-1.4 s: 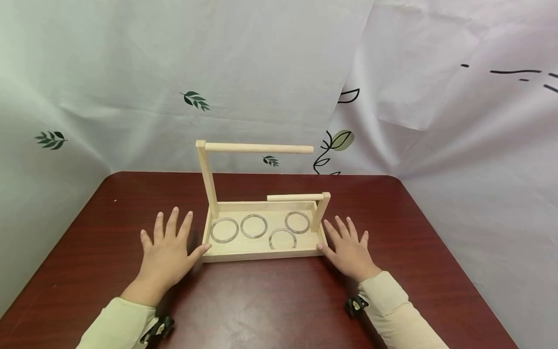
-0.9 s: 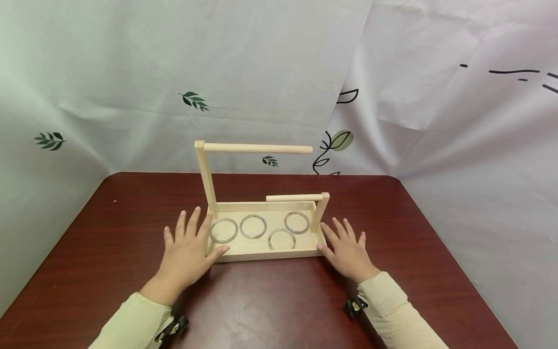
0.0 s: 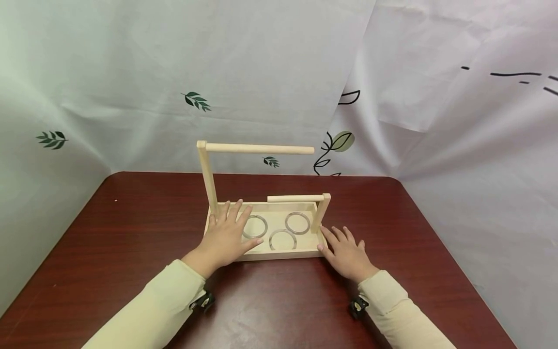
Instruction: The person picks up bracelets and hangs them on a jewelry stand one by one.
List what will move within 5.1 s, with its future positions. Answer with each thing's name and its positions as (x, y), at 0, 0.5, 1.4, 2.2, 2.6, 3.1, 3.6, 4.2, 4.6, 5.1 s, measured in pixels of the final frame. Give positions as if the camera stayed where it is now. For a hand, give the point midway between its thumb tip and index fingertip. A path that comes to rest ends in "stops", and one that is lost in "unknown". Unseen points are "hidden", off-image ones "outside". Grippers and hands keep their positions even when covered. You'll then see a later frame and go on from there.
left hand: (252, 224) (266, 222) (292, 223) (298, 226) (301, 226) (301, 225) (300, 225) (300, 224) (299, 221) (293, 221)

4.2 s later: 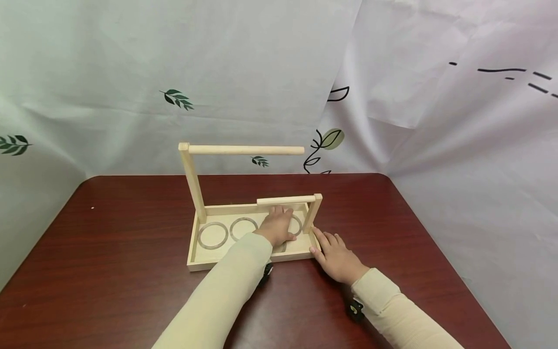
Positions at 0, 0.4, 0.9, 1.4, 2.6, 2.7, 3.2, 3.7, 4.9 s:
translucent pale purple bangle: (290, 225) (290, 224) (286, 223) (280, 220) (256, 212) (254, 211) (246, 210) (242, 208) (257, 205)
left hand: (291, 225) (290, 222) (284, 223) (278, 221) (253, 212) (250, 212) (242, 211) (238, 211) (253, 204)

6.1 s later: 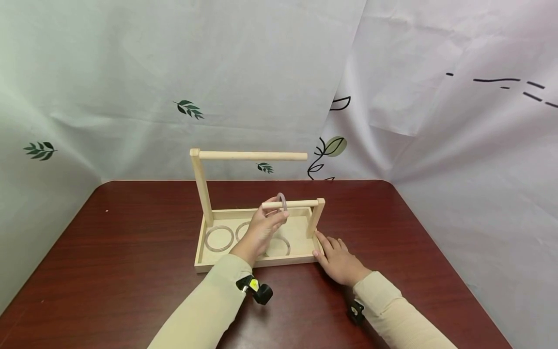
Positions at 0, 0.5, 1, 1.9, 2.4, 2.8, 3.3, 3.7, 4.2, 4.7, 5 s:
translucent pale purple bangle: (282, 207) (293, 207) (301, 207) (310, 208) stops
left hand: (278, 207) (290, 207) (298, 207) (307, 208) (308, 208) (308, 208) (309, 207) (306, 206) (299, 208) (291, 220) (287, 227)

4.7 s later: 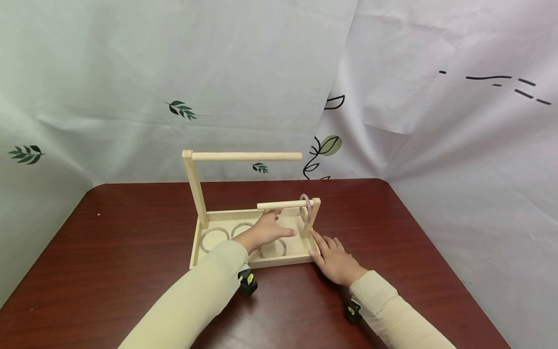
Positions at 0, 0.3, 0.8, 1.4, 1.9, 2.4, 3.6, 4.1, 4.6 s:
left hand: (287, 220) (283, 227) (278, 235) (269, 242) (269, 244) (268, 247) (263, 254) (264, 250) (265, 245)

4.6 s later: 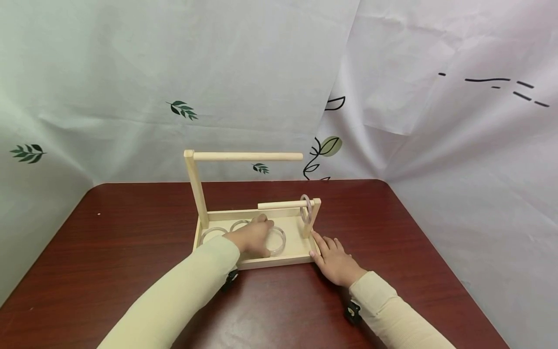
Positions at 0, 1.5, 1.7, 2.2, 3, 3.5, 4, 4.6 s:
translucent pale purple bangle: (273, 240) (259, 232) (258, 231) (253, 228) (248, 223) (248, 216) (253, 212) (260, 210)
left hand: (266, 245) (251, 237) (250, 235) (247, 233) (244, 229) (243, 221) (248, 217) (255, 215)

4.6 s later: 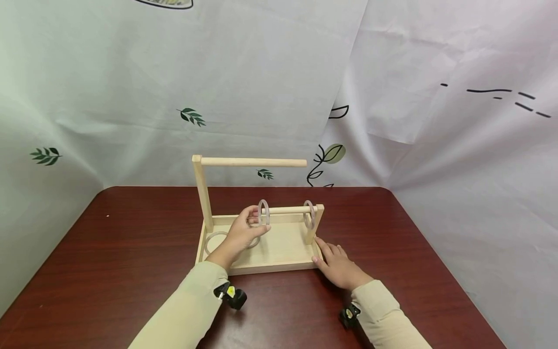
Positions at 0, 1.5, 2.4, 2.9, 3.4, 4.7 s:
translucent pale purple bangle: (264, 214) (282, 214) stops
left hand: (259, 219) (280, 221) (280, 221) (281, 221) (282, 220) (256, 226)

